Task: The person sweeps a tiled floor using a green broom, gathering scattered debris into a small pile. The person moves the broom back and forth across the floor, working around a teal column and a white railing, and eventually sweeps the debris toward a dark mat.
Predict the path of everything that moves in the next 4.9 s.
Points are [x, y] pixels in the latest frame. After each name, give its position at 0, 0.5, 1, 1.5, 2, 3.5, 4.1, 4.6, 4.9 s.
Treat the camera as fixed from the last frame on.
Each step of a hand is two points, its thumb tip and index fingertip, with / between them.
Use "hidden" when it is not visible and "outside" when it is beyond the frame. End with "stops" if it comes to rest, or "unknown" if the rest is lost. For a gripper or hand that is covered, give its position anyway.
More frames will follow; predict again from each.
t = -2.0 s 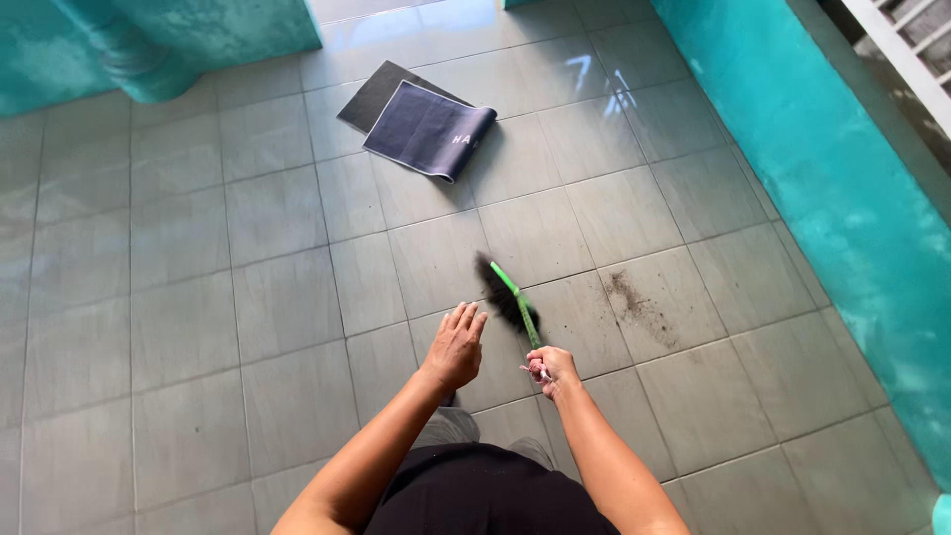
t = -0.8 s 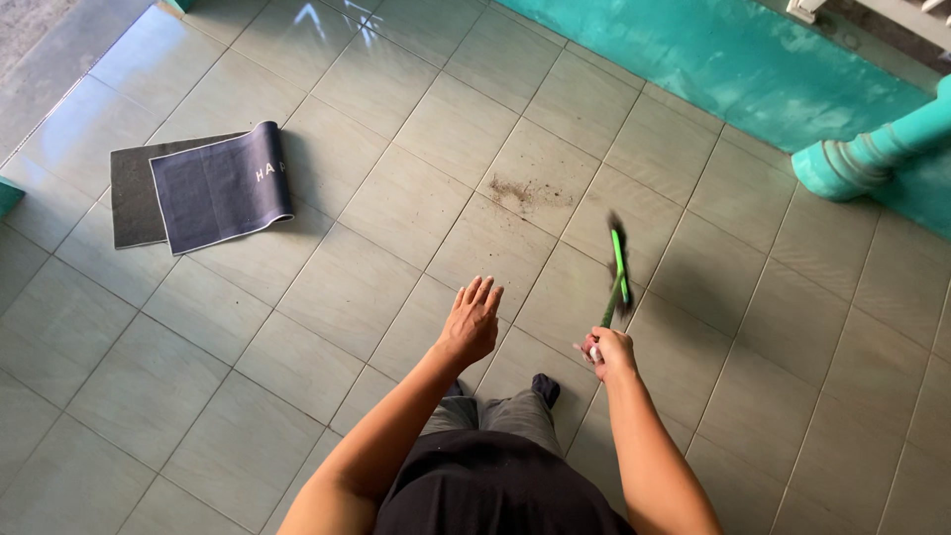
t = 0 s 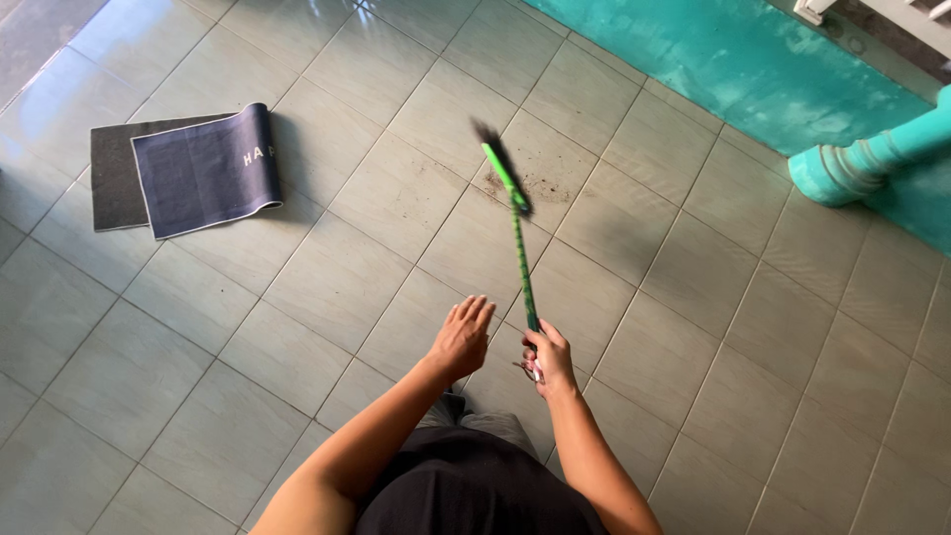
green broom with black bristles: [517, 223] [555, 295] [510, 211] [636, 214] [616, 206] [585, 139] [697, 112] [562, 85] outside
left hand: [482, 336]/[490, 301] [486, 341]/[485, 289] [545, 308]/[533, 290] [605, 304]/[594, 293] [574, 265]/[569, 262] [540, 193]/[537, 193] [622, 161]/[627, 153] [526, 138]/[524, 140] [516, 98]/[504, 83]
right hand: [529, 332]/[531, 321] [536, 332]/[538, 337] [548, 295]/[537, 295] [604, 277]/[594, 278] [611, 245]/[593, 249] [671, 184]/[660, 187] [703, 179]/[691, 179] [664, 162]/[653, 165] [650, 135]/[639, 137]

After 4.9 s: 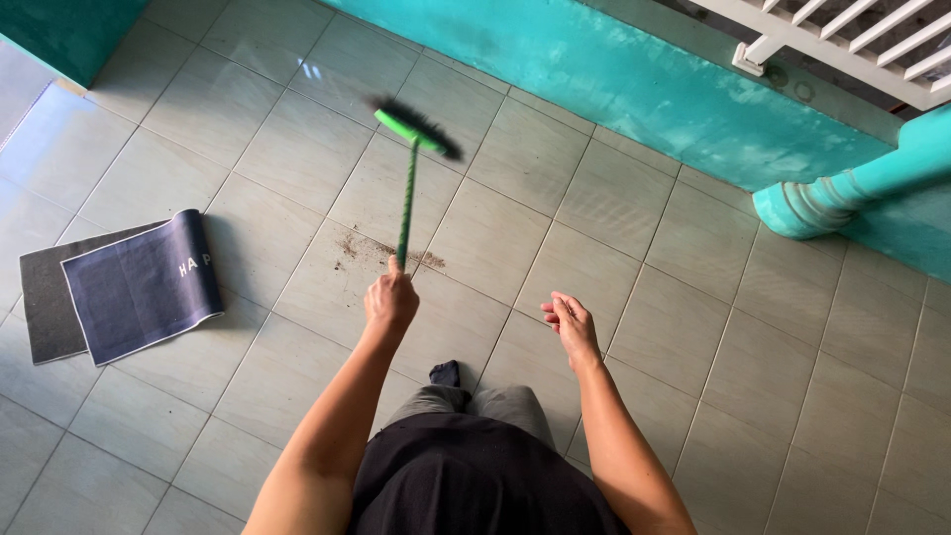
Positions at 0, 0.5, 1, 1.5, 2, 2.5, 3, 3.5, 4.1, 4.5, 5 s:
green broom with black bristles: [412, 166] [594, 211] [525, 153] [627, 83] [584, 126] [508, 59] [622, 76] [417, 11] outside [441, 29] outside
left hand: [405, 279]/[393, 259] [527, 263]/[527, 257] [486, 208]/[485, 209] [585, 154]/[582, 146] [543, 177]/[542, 177] [518, 129]/[511, 123] [578, 111]/[580, 115] [433, 66]/[429, 69] [460, 49]/[461, 46] [416, 81]/[419, 82] [347, 14]/[343, 15]
right hand: [558, 299]/[550, 295] [601, 272]/[593, 270] [609, 202]/[601, 202] [655, 159]/[644, 160] [641, 167]/[631, 169] [619, 126]/[608, 129] [635, 102]/[627, 107] [549, 48]/[541, 55] [523, 23]/[516, 31] [497, 34]/[491, 41] outside

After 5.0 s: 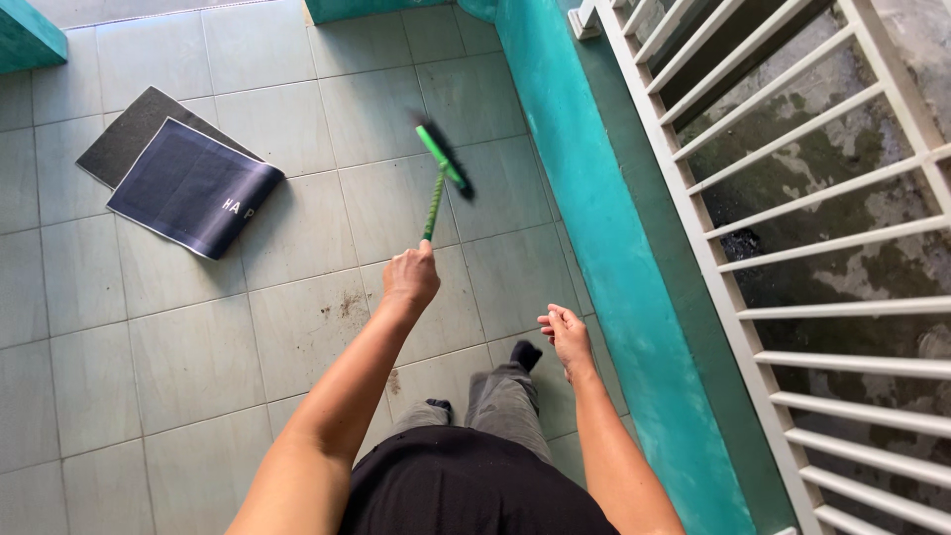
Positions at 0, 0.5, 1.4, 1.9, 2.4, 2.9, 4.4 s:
green broom with black bristles: [440, 183] [572, 228] [485, 78] [549, 141] [472, 76] [460, 8] [511, 111]
left hand: [424, 264]/[424, 257] [522, 258]/[526, 257] [486, 169]/[481, 171] [538, 182]/[534, 181] [463, 133]/[460, 136] [462, 102]/[456, 93] [510, 155]/[510, 158]
right hand: [553, 313]/[547, 307] [614, 237]/[606, 236] [603, 165]/[592, 166] [603, 124]/[594, 128] [561, 78]/[554, 84] [528, 77]/[521, 83] [518, 94]/[510, 102]

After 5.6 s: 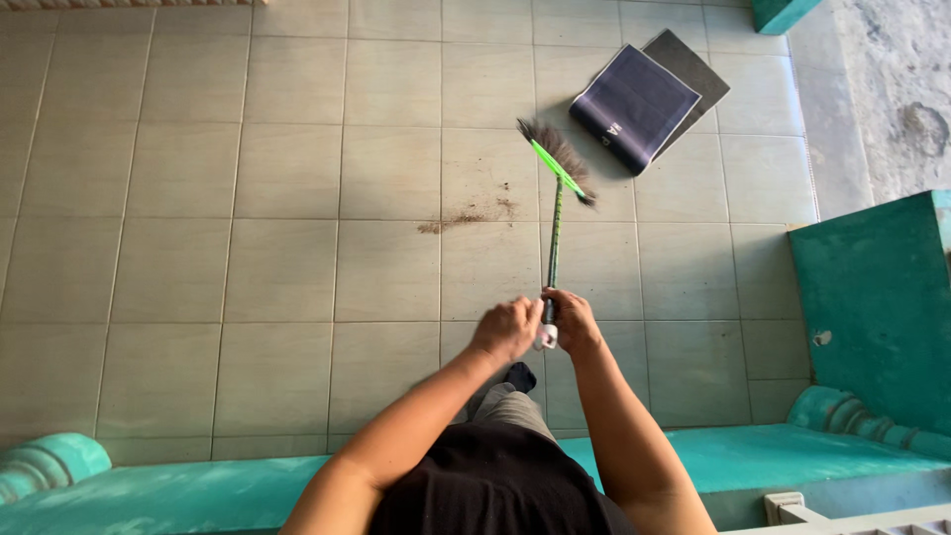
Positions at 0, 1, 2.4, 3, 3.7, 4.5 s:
green broom with black bristles: [557, 213] [518, 300] [532, 220] [395, 194] [540, 132] [497, 118]
left hand: [532, 305]/[524, 308] [426, 279]/[415, 255] [369, 253]/[360, 229] [369, 194]/[358, 169] [403, 124]/[394, 102] [413, 111]/[404, 87]
right hand: [551, 289]/[546, 292] [542, 318]/[550, 321] [494, 268]/[496, 270] [449, 222]/[450, 224] [512, 159]/[516, 160] [523, 148]/[527, 147]

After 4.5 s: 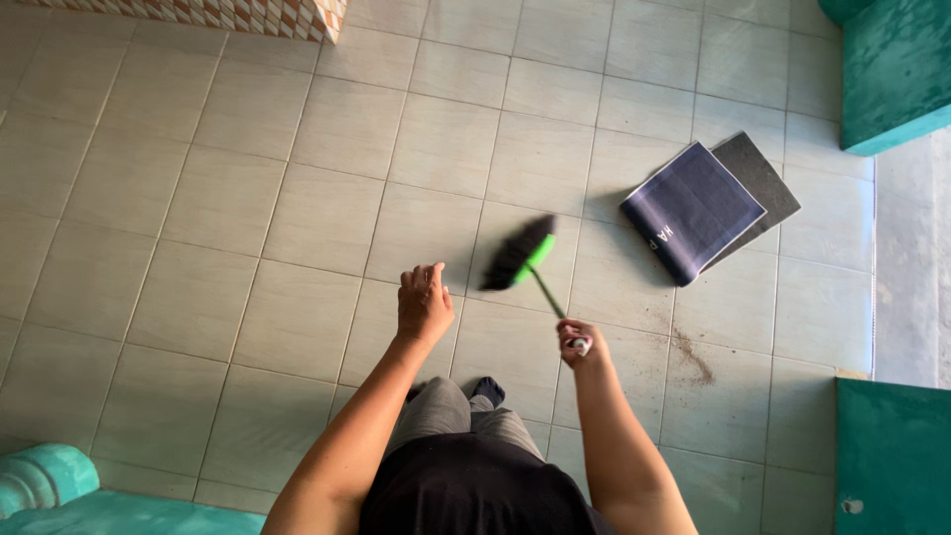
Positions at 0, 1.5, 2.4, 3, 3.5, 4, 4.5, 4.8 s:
green broom with black bristles: [536, 276] [591, 222] [520, 117] [603, 176] [557, 111] [622, 164] [697, 235] [683, 219]
left hand: [445, 290]/[440, 264] [454, 144]/[459, 118] [471, 118]/[475, 93] [513, 108]/[523, 82] [555, 77]/[565, 51] [620, 96]/[638, 75] [639, 107]/[662, 95] [659, 130]/[683, 124]
right hand: [559, 313]/[563, 317] [566, 221]/[568, 223] [548, 163]/[543, 165] [582, 174]/[580, 172] [581, 150]/[576, 153] [650, 211]/[642, 208] [645, 242]/[646, 243] [641, 239]/[640, 239]

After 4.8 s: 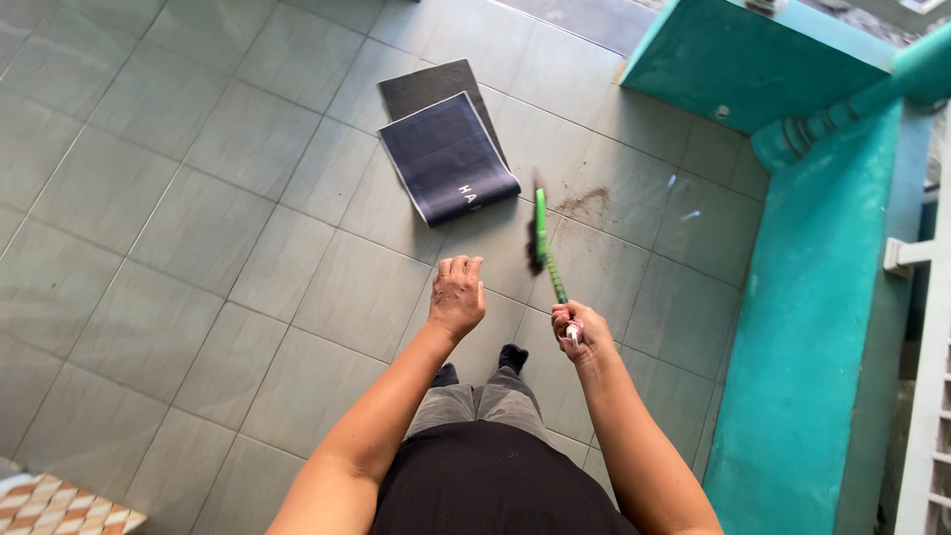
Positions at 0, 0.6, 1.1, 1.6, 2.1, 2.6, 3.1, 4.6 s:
green broom with black bristles: [548, 259] [557, 281] [642, 215] [720, 217] [704, 326] [637, 261] [707, 253] [732, 232]
left hand: [479, 286]/[479, 260] [532, 274]/[535, 247] [588, 270]/[593, 245] [698, 306]/[707, 275] [635, 310]/[647, 306] [591, 264]/[602, 253] [603, 263]/[618, 249] [714, 193]/[723, 177]
right hand: [560, 305]/[561, 307] [591, 297]/[584, 301] [648, 286]/[652, 285] [692, 278]/[685, 277] [649, 315]/[646, 317] [611, 282]/[608, 283] [653, 318]/[653, 317] [710, 253]/[706, 254]

